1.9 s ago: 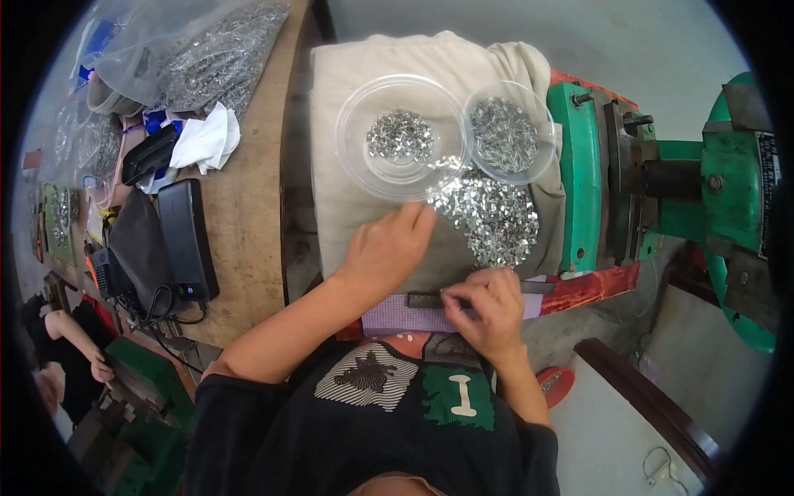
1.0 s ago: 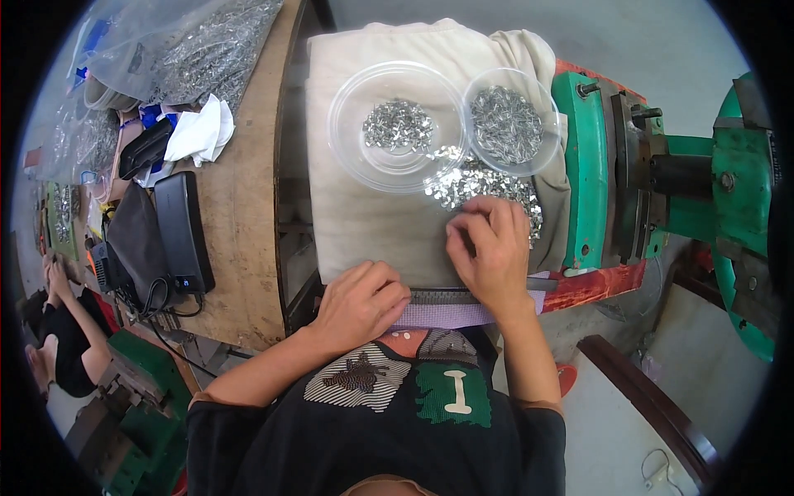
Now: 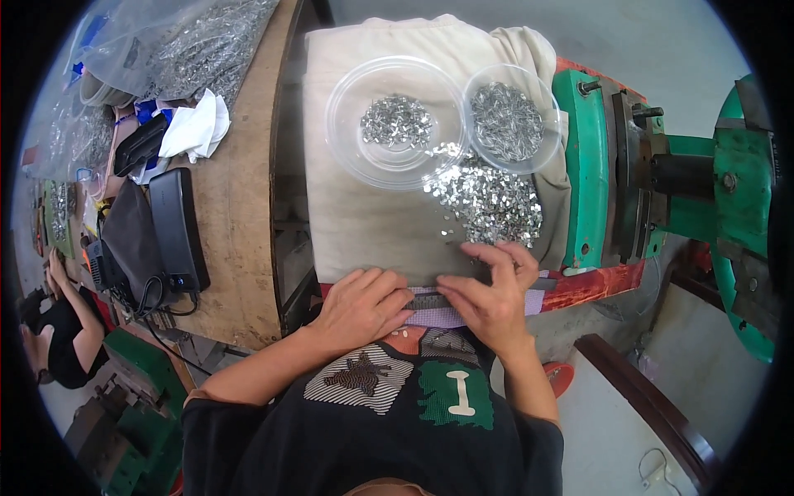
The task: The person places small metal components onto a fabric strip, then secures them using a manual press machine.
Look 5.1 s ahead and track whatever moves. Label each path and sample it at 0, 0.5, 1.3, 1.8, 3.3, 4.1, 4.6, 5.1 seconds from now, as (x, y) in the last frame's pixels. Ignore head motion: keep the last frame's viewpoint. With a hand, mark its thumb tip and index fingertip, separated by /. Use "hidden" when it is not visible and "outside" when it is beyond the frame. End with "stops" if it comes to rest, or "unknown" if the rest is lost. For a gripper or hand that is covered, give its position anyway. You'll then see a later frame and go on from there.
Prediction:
dark slotted metal strip jig: (429, 300) (421, 299) (436, 298) (432, 298) (426, 298) (422, 303) (443, 305) (445, 304)
left hand: (408, 315)/(406, 298) (404, 309)/(405, 292) (403, 322)/(403, 310) (401, 326)/(407, 315) (411, 312)/(411, 291) (401, 317)/(402, 302) (411, 315)/(409, 306) (415, 313)/(416, 294)
right hand: (446, 295)/(446, 282) (435, 307)/(436, 301) (450, 251)/(458, 244) (449, 272)/(452, 264) (442, 303)/(446, 296) (437, 310)/(438, 301) (461, 243)/(464, 234) (461, 244)/(466, 237)

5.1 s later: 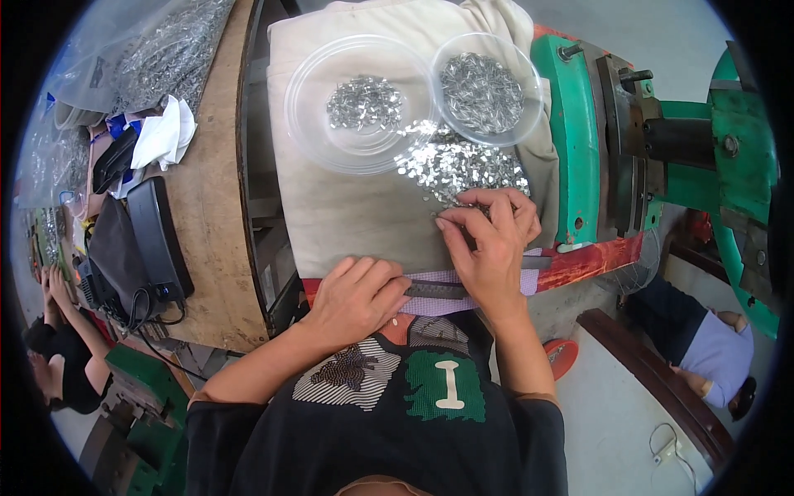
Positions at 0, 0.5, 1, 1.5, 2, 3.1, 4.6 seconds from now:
left hand: (402, 302)/(401, 283) (404, 301)/(405, 288) (406, 303)/(405, 285) (402, 307)/(400, 287) (406, 305)/(404, 291) (392, 262)/(390, 250) (406, 305)/(407, 294)
right hand: (445, 227)/(449, 219) (437, 238)/(440, 230) (438, 281)/(441, 267) (434, 218)/(438, 212) (438, 247)/(434, 239) (446, 219)/(449, 212) (452, 226)/(451, 215)

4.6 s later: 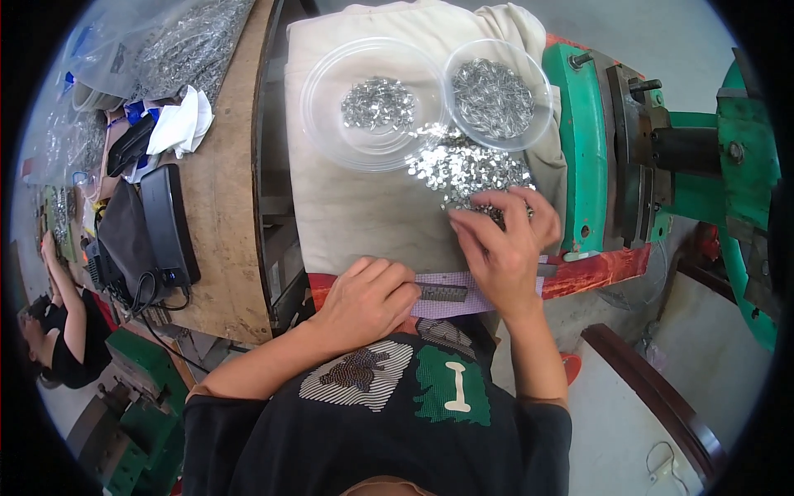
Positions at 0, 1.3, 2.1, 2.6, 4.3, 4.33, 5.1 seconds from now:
dark slotted metal strip jig: (438, 293) (427, 294) (445, 295) (447, 295) (419, 293) stops
left hand: (410, 305)/(411, 295) (409, 309)/(407, 289) (430, 308)/(430, 288) (431, 311)/(432, 295) (425, 291)/(423, 282) (422, 283)/(419, 275) (401, 261)/(408, 253)
right hand: (460, 229)/(459, 218) (447, 282)/(446, 278) (464, 260)/(466, 255) (453, 258)/(453, 252) (456, 297)/(460, 291) (455, 300)/(458, 294) (461, 240)/(460, 232)

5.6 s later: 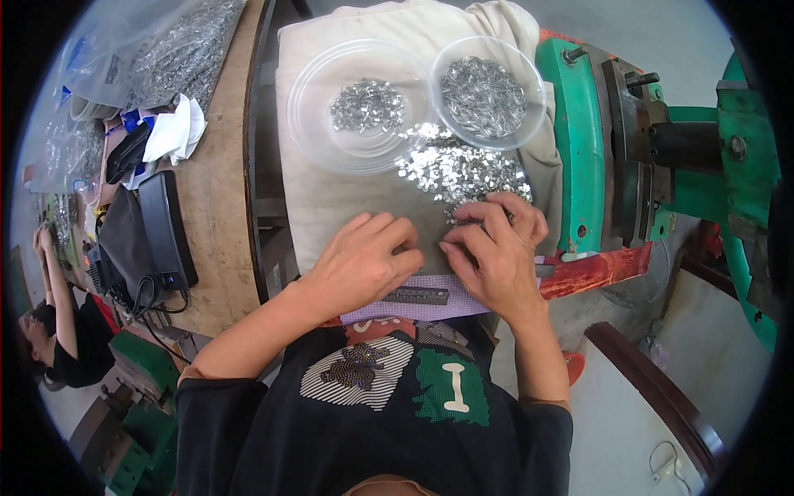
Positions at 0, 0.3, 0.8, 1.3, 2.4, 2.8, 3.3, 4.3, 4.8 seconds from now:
dark slotted metal strip jig: (412, 295) (412, 295) (429, 296) (434, 299) (439, 296) (427, 298) (414, 287) hidden hidden
left hand: (407, 270)/(405, 266) (411, 272)/(409, 264) (413, 301)/(410, 293) (424, 307)/(423, 296) (426, 309)/(424, 295) (417, 315)/(418, 290) (384, 300)/(385, 280) (401, 281)/(425, 254) (443, 273)/(464, 247)
right hand: (453, 251)/(458, 244) (456, 302)/(461, 297) (447, 307)/(453, 301) (449, 307)/(449, 300) (456, 308)/(458, 303) (447, 309)/(447, 306) (450, 300)/(455, 288) (512, 143)/(516, 126) (485, 118)/(485, 102)

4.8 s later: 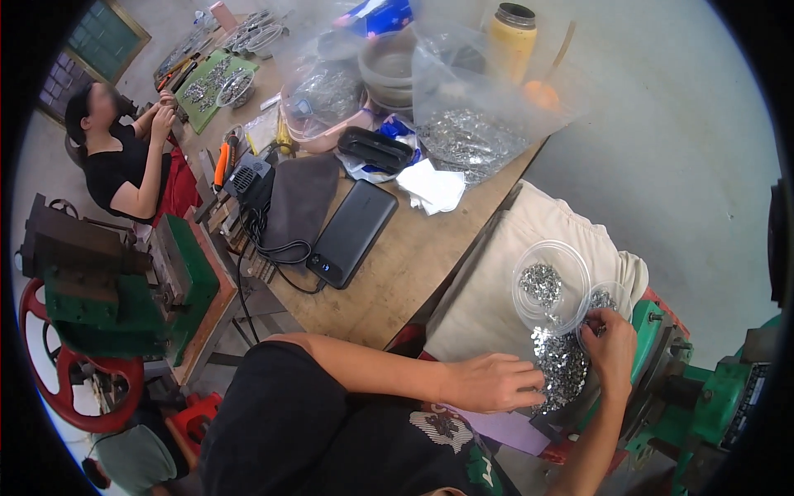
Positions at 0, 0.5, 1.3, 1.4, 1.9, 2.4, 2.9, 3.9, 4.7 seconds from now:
dark slotted metal strip jig: hidden (500, 394) (500, 394) (500, 394) (500, 394) (500, 394) (489, 390) (476, 381) (468, 378)
left hand: (517, 405)/(540, 397) (585, 358)/(600, 347) (609, 325)/(610, 317) (608, 325)/(607, 316) (610, 327)/(612, 325) (561, 346)/(571, 336) (461, 384)/(467, 379) (458, 391)/(466, 373) (460, 388)/(462, 372)
right hand: (587, 329)/(593, 319) (607, 334)/(608, 333) (614, 326)/(606, 318) (611, 326)/(604, 314) (620, 326)/(612, 322) (577, 358)/(577, 357) (500, 381)/(509, 377) (483, 382)/(489, 378) (473, 382)/(480, 377)

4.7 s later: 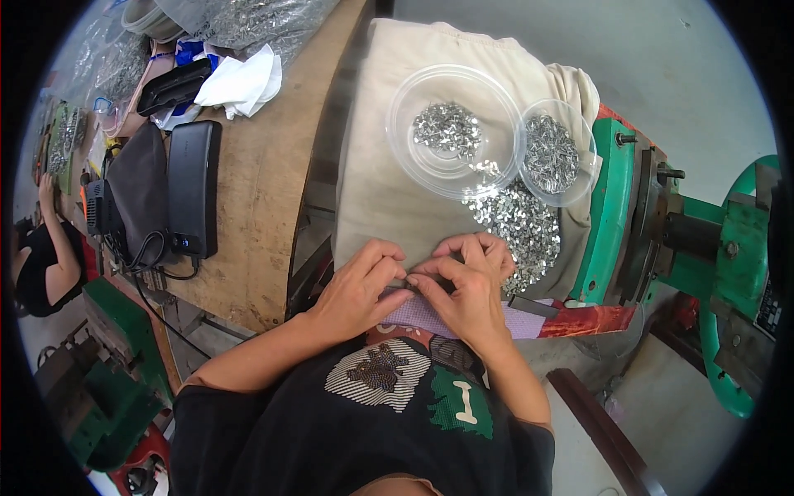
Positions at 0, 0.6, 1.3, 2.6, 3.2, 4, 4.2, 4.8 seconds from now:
dark slotted metal strip jig: (404, 284) (417, 285) (422, 287) (425, 286) (412, 284) (429, 293) (426, 298) (438, 289)
left hand: (405, 296)/(396, 277) (404, 297)/(399, 278) (404, 297)/(398, 280) (401, 295)/(397, 275) (403, 297)/(398, 279) (403, 304)/(399, 286) (405, 310)/(401, 295) (408, 296)/(410, 278)
right hand: (415, 284)/(422, 275) (431, 288)/(438, 279) (440, 292)/(449, 282) (452, 293)/(450, 283) (424, 287)/(429, 276) (445, 280)/(448, 270) (439, 283)/(440, 272) (466, 277)/(470, 270)

